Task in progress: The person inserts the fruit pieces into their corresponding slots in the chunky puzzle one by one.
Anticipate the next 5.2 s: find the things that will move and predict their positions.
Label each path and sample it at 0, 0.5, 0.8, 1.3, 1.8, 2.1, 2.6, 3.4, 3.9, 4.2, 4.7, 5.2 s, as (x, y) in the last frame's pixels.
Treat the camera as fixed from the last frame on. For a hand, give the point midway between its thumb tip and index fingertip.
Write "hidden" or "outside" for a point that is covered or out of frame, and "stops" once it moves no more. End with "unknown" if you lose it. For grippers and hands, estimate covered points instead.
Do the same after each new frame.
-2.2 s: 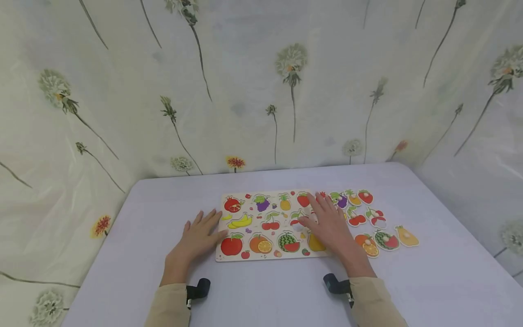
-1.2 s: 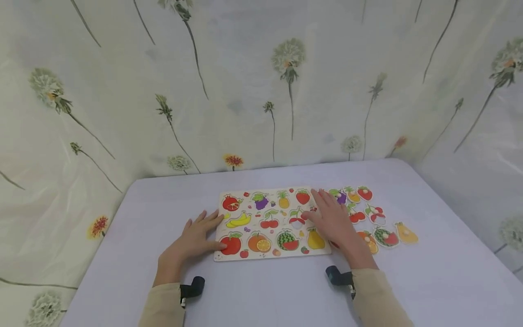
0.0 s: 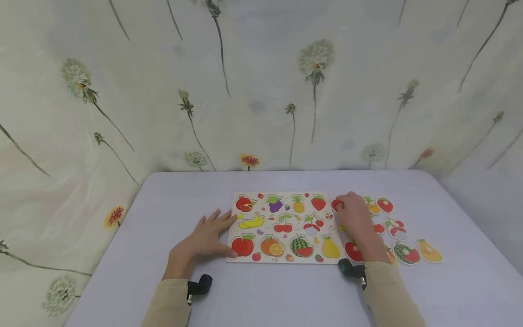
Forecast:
red pomegranate puzzle piece: (337, 204) (338, 205) (338, 202) (324, 199) (303, 202) (289, 205) (267, 205) (245, 203) (240, 203) stops
right hand: (344, 202) (344, 205) (344, 201) (332, 198) (310, 201) (296, 203) (275, 205) (255, 203) (250, 201) stops

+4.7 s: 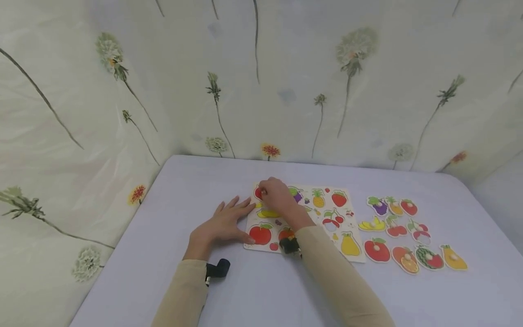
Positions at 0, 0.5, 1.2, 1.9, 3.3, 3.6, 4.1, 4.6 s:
right hand: (270, 191) (270, 193) (282, 194) (305, 190) (346, 187) (354, 190) (368, 193) unknown

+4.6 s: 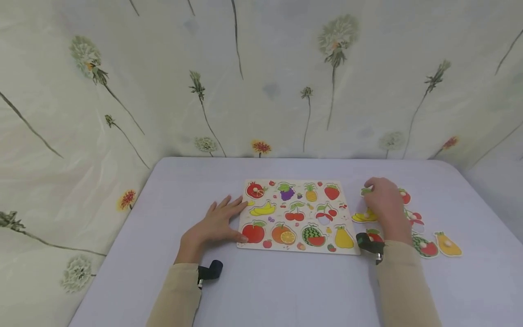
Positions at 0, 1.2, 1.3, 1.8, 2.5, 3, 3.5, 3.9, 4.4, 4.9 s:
purple grape puzzle piece: hidden (367, 190) (367, 189) (356, 187) (338, 187) (324, 188) (315, 190) (306, 190) (299, 189) (295, 190)

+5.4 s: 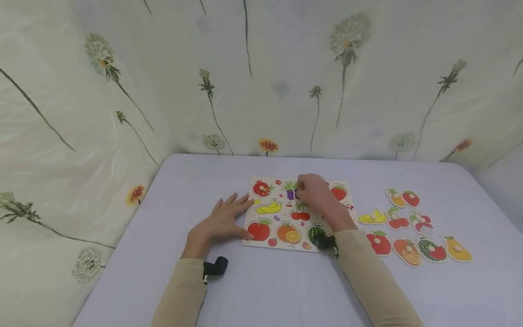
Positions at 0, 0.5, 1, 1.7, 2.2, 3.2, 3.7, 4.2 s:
right hand: (305, 191) (300, 191) (297, 191) (297, 192) (297, 192) (321, 180) (341, 176) (360, 179)

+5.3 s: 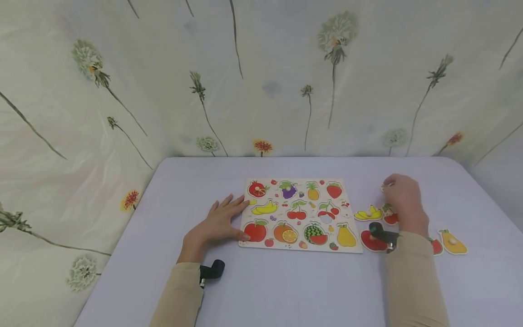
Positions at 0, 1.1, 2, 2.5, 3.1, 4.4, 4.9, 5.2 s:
yellow pineapple puzzle piece: (386, 187) (378, 189) (357, 187) (339, 188) (325, 189) (312, 191) stops
right hand: (392, 187) (384, 189) (359, 185) (344, 185) (332, 187) (316, 190) (318, 188) (326, 184)

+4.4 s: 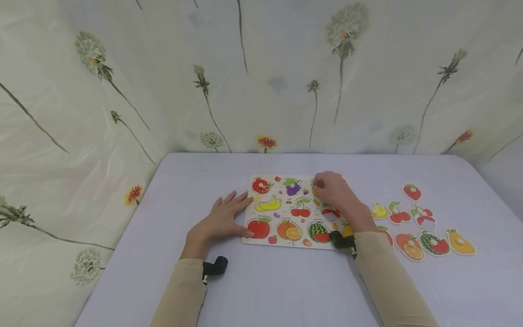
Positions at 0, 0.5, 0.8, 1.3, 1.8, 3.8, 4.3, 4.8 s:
right hand: (320, 187) (323, 186) (331, 182) (349, 177) (372, 178) unknown

